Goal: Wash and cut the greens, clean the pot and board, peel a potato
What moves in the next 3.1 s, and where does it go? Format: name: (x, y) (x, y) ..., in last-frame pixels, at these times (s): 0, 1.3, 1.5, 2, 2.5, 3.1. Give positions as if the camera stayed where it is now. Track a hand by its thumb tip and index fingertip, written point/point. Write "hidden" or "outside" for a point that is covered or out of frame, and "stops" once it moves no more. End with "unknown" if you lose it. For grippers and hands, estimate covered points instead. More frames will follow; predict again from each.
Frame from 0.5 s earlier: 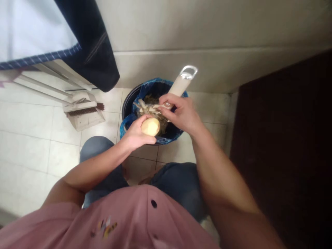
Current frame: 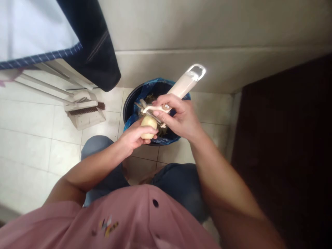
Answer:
cream-handled vegetable peeler: (175, 94) (178, 91) (181, 90) (184, 89) (176, 93) (181, 91)
right hand: (153, 111)/(155, 109) (156, 108)/(158, 106) (158, 106)/(161, 105) (161, 103)/(162, 101) (158, 106)/(161, 105) (158, 107)/(159, 106)

